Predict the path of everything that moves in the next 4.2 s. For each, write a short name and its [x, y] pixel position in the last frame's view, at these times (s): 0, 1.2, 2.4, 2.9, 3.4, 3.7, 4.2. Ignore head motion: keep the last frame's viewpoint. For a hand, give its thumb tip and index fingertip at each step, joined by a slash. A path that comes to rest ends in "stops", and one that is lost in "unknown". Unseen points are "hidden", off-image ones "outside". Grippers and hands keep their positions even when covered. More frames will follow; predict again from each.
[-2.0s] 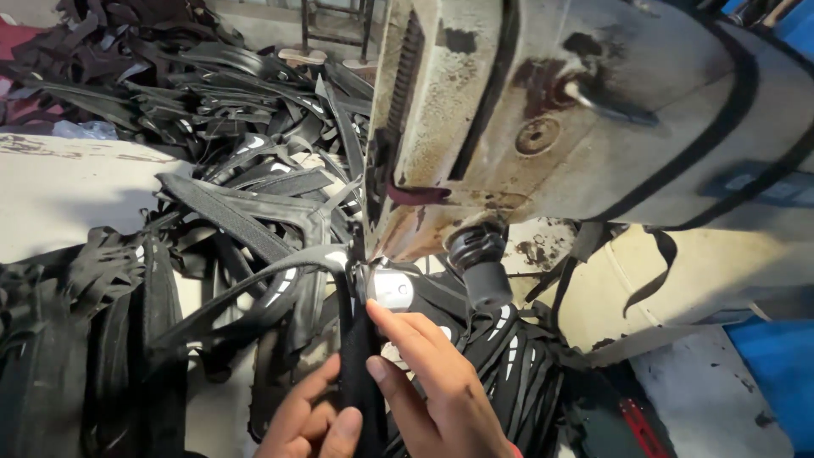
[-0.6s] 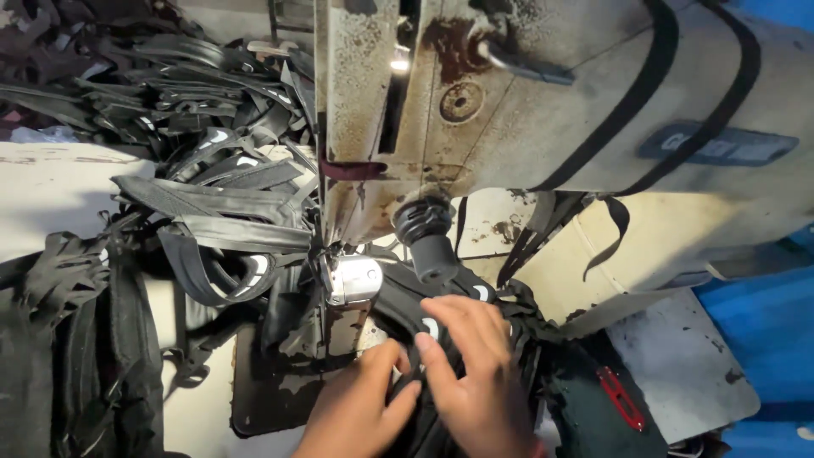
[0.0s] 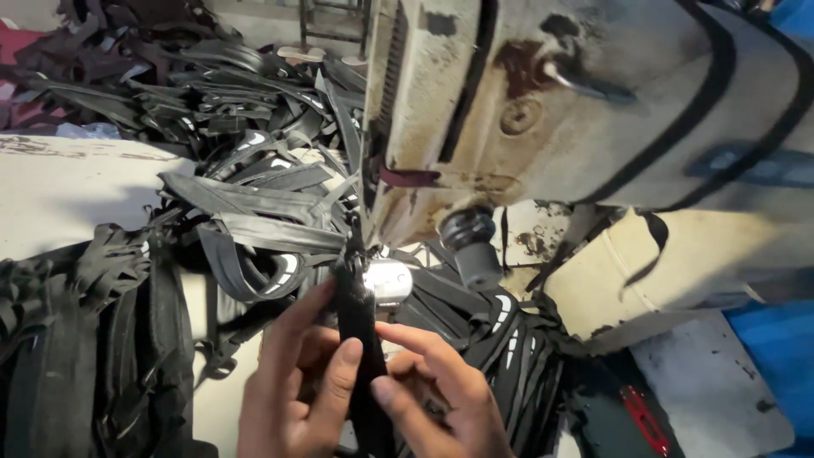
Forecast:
black V-shaped strap with white logo: [364, 375] [355, 382] [351, 283] [349, 279] [345, 291] [349, 281] [341, 277]
left hand: [350, 362]/[334, 300] [341, 423]/[336, 347] [342, 316]/[339, 305] [338, 305]/[344, 291] [332, 321]/[342, 300] [337, 316]/[334, 306] [336, 318]/[337, 311]
right hand: [384, 398]/[377, 333] [371, 364]/[364, 304] [387, 343]/[377, 278] [720, 334]/[774, 307] [705, 318]/[749, 303] [574, 363]/[592, 334] [356, 365]/[357, 302]

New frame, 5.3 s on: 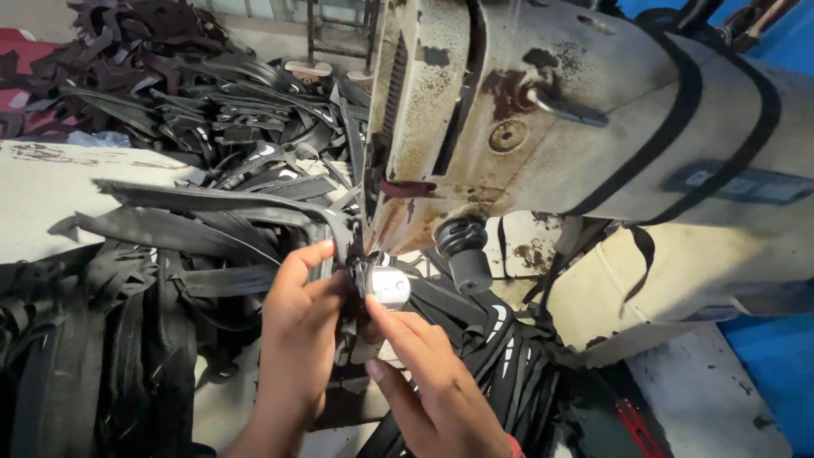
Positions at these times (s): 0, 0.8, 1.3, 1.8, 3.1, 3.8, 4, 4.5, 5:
black V-shaped strap with white logo: [331, 232] [313, 231] stops
black V-shaped strap with white logo: hidden [439, 376] [363, 395] [366, 375] [347, 347] [351, 299] [353, 290] [351, 281] [349, 288]
left hand: [342, 291]/[344, 249] [408, 449]/[411, 428] [352, 380]/[351, 337] [352, 333]/[342, 291] [328, 369]/[338, 304] [347, 329]/[344, 296] [341, 320]/[337, 312] [344, 305]/[351, 292] [337, 311]/[345, 297]
right hand: [376, 380]/[367, 308] [442, 382]/[448, 341] [397, 431]/[390, 383] [379, 350]/[366, 311] [369, 357]/[363, 302] [391, 341]/[375, 284] [386, 346]/[379, 284] [667, 344]/[682, 324] [667, 330]/[707, 311]

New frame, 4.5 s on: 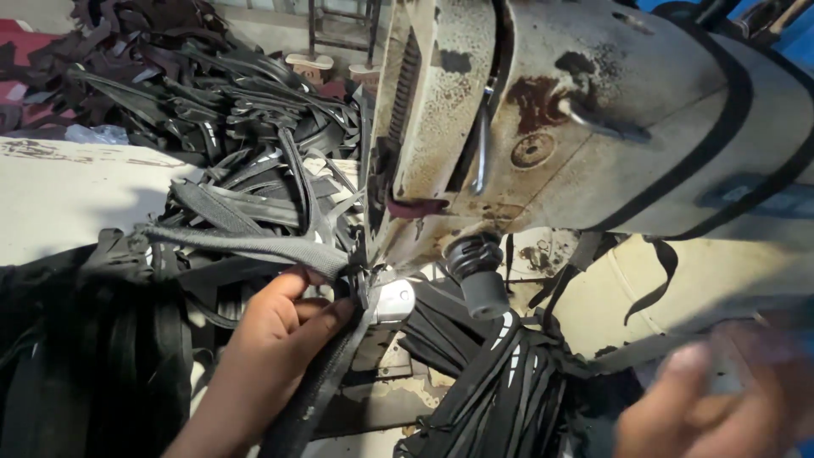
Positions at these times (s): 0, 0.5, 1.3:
right hand: [683, 351]/[699, 331] [683, 337]/[726, 319] [373, 357]/[370, 299]

